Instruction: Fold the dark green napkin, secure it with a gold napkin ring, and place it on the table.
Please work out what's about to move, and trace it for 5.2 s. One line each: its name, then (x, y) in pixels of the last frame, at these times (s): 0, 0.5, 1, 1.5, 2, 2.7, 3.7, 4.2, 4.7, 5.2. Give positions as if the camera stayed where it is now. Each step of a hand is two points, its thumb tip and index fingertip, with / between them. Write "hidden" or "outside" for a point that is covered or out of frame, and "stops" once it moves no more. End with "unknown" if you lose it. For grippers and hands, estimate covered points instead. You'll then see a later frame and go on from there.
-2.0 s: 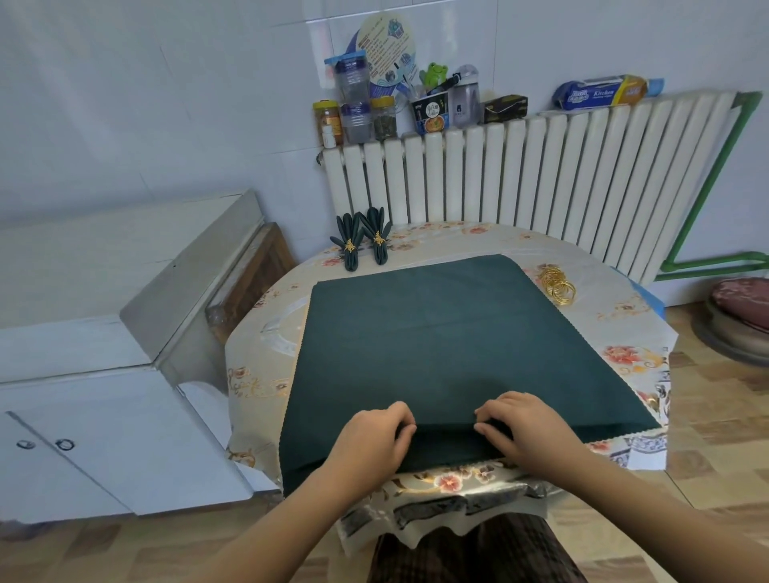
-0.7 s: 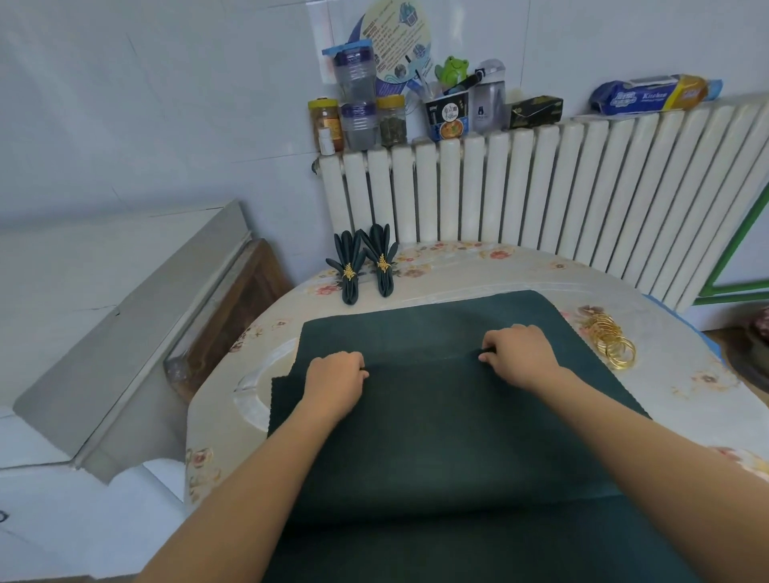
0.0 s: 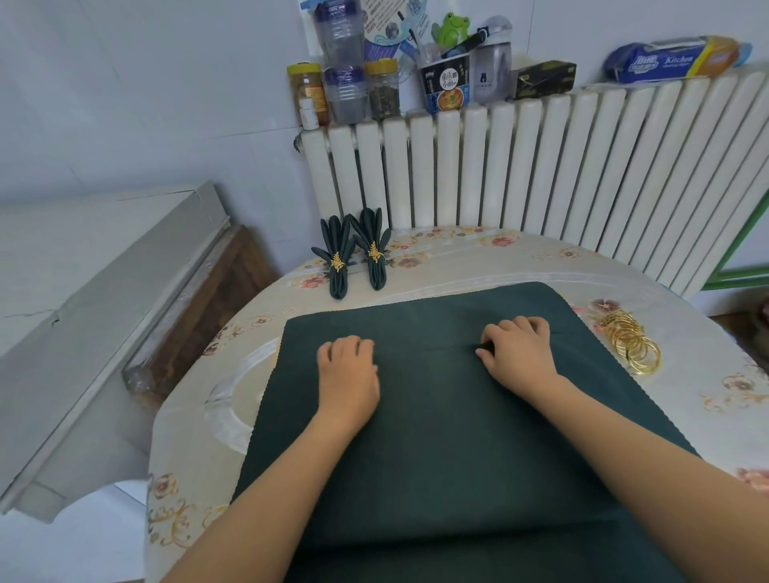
dark green cloth napkin: (435, 433) (452, 427) (432, 427) (489, 424) (450, 427) (455, 447) (463, 441) (458, 426) (458, 456) (461, 451)
left hand: (374, 356)/(371, 338) (412, 388)/(406, 357) (351, 368)/(338, 351) (383, 444)/(387, 429) (359, 468)/(363, 426) (376, 476)/(377, 425) (427, 396)/(418, 360) (422, 393)/(413, 357) (434, 392)/(424, 352) (451, 403)/(446, 367)
right hand: (475, 341)/(482, 336) (536, 339)/(526, 319) (469, 390)/(469, 363) (423, 408)/(402, 396) (423, 462)/(407, 442) (444, 533)/(442, 517) (532, 357)/(513, 327) (548, 338)/(543, 343) (481, 435)/(471, 415) (477, 512)/(469, 501)

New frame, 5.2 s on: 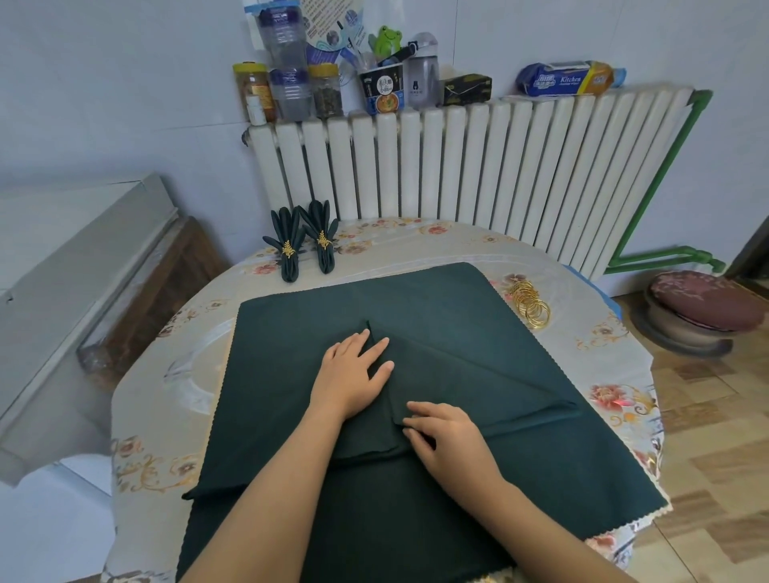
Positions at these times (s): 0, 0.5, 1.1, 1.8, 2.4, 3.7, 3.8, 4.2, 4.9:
left hand: (389, 360)/(386, 333) (389, 361)/(383, 341) (370, 345)/(362, 321) (381, 361)/(379, 337) (371, 414)/(374, 407) (336, 336)/(334, 320) (344, 331)/(344, 315) (343, 327)/(361, 307) (357, 330)/(362, 309)
right hand: (406, 434)/(401, 429) (400, 440)/(395, 445) (420, 384)/(412, 377) (392, 451)/(388, 448) (383, 471)/(388, 466) (379, 457)/(387, 441) (381, 452)/(382, 438) (382, 448)/(374, 434) (379, 449)/(374, 439)

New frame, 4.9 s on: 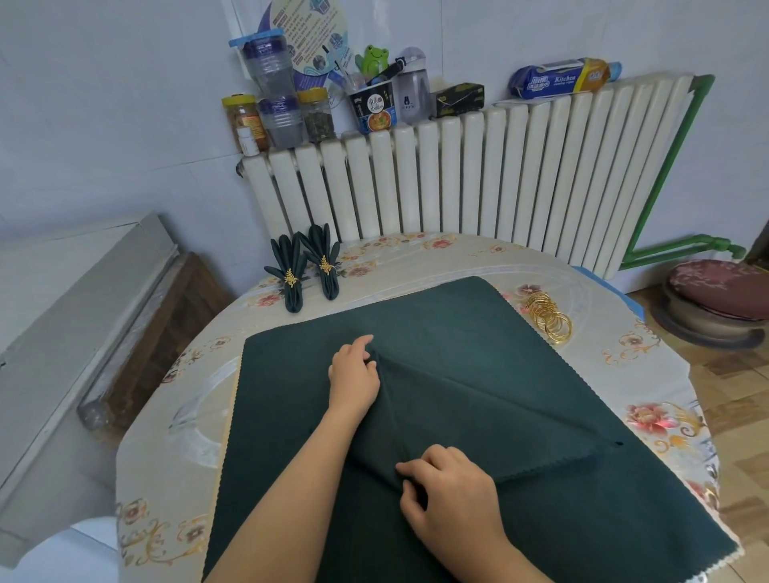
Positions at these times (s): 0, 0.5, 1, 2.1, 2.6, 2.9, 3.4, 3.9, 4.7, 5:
dark green cloth napkin: (427, 421) (432, 418) (418, 420) (419, 438) (404, 420) (400, 418) (397, 422) (399, 426) (400, 474) (394, 479)
left hand: (368, 360)/(371, 335) (376, 364)/(388, 351) (410, 467)/(414, 449) (419, 501)/(410, 514) (417, 480)/(410, 434) (411, 475)/(417, 430) (407, 472)/(411, 438) (381, 457)/(407, 445) (449, 528)/(425, 465) (429, 573)/(426, 473)
right hand: (402, 496)/(395, 485) (403, 501)/(396, 483) (431, 485)/(424, 482) (509, 378)/(504, 365) (410, 361)/(411, 353) (400, 364)/(403, 351) (412, 358)/(409, 355) (386, 556)/(390, 534) (470, 529)/(459, 504) (470, 529)/(474, 530)

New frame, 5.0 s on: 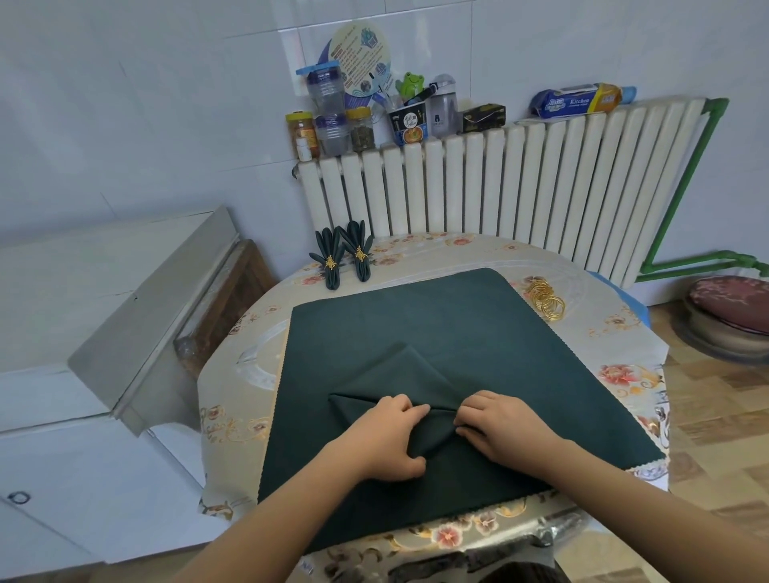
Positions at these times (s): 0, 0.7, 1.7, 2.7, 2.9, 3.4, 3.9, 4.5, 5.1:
dark green cloth napkin: (406, 394) (406, 395) (415, 408) (421, 408) (423, 410) (423, 412) (422, 415) (429, 394) (410, 425)
left hand: (427, 456)/(430, 395) (378, 397)/(363, 423) (427, 382)/(446, 370) (415, 404)/(420, 392) (413, 403)/(409, 406) (416, 414)/(412, 405) (417, 411)/(420, 386) (406, 384)/(411, 381) (388, 445)/(370, 419)
right hand: (459, 428)/(463, 435) (452, 407)/(450, 406) (442, 404)/(436, 401) (449, 403)/(452, 395) (451, 429)/(451, 421) (433, 405)/(442, 400) (439, 407)/(440, 394) (436, 397)/(435, 387) (435, 432)/(432, 417)

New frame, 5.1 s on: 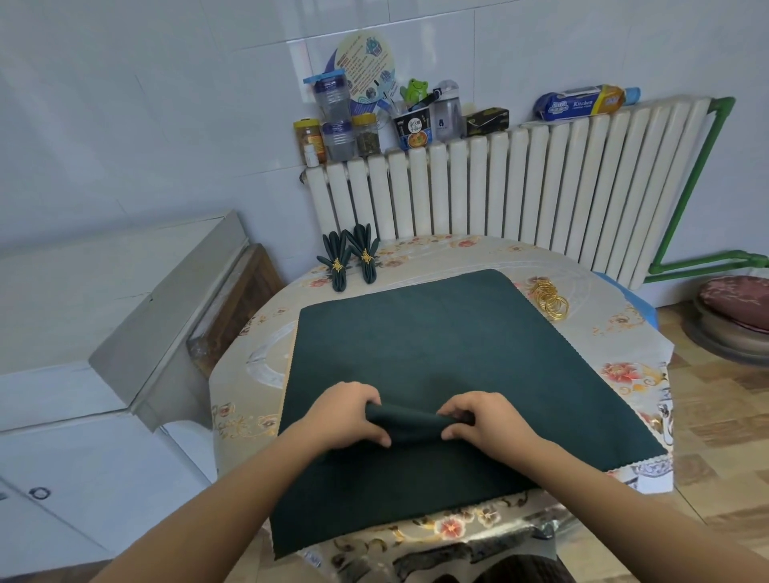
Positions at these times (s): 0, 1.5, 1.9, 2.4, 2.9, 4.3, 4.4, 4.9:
dark green cloth napkin: (415, 422) (423, 406) (430, 395) (462, 320) (468, 309) (451, 384) (451, 390) (452, 412)
gold leaf napkin ring: hidden hidden hidden hidden (558, 305) (469, 382) (467, 393) (459, 416)
left hand: (393, 440)/(376, 415) (409, 396)/(412, 391) (422, 389)/(423, 374) (465, 310)/(461, 306) (470, 299)/(467, 295) (460, 381)/(464, 377) (461, 389)/(467, 383) (435, 391)/(423, 408)
right hand: (439, 429)/(436, 414) (431, 409)/(434, 400) (442, 395)/(439, 382) (538, 307)/(557, 297) (545, 303)/(567, 299) (453, 403)/(463, 377) (449, 416)/(466, 388) (448, 387)/(456, 399)

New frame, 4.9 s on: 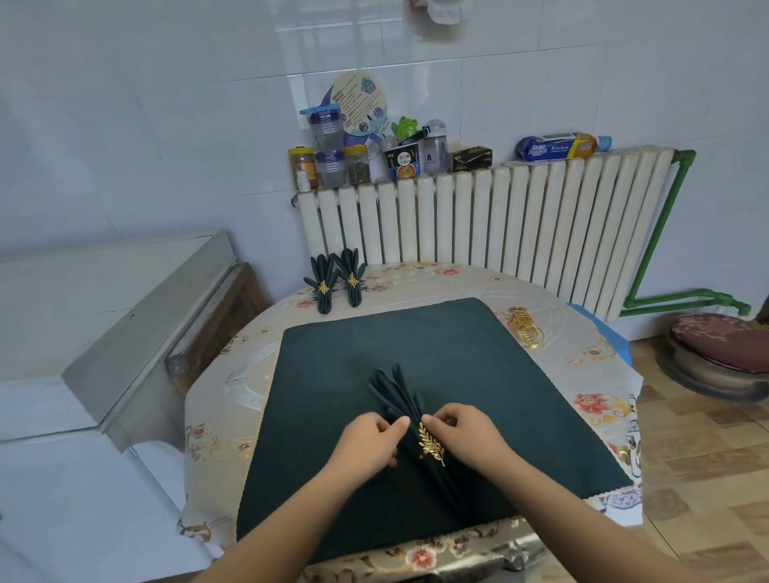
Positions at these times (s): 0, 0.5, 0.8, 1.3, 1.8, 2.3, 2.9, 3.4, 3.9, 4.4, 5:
dark green cloth napkin: (423, 439) (419, 435) (404, 354) (395, 297) (378, 273) stops
gold leaf napkin ring: (430, 442) (424, 440) (408, 364) (397, 302) (380, 276) stops
dark green cloth napkin: (445, 387) (445, 387) (445, 387) (445, 387) (445, 387) (445, 387) (445, 387) (445, 387) (406, 407) (405, 408) (413, 431)
left hand: (407, 417)/(395, 434) (402, 415)/(403, 426) (386, 348)/(388, 355) (382, 293)/(385, 294) (367, 268)/(365, 271) (365, 270)/(365, 275) (381, 320)/(382, 316) (391, 419)/(391, 404) (408, 542)/(407, 501) (390, 497)/(393, 498) (362, 470)/(344, 491)
right hand: (421, 413)/(428, 425) (421, 410)/(420, 421) (419, 344)/(417, 351) (407, 292)/(405, 296) (387, 266)/(387, 270) (391, 272)/(390, 270) (406, 311)/(400, 307) (415, 405)/(406, 397) (443, 530)/(429, 495) (443, 504)/(437, 495) (456, 446)/(473, 463)

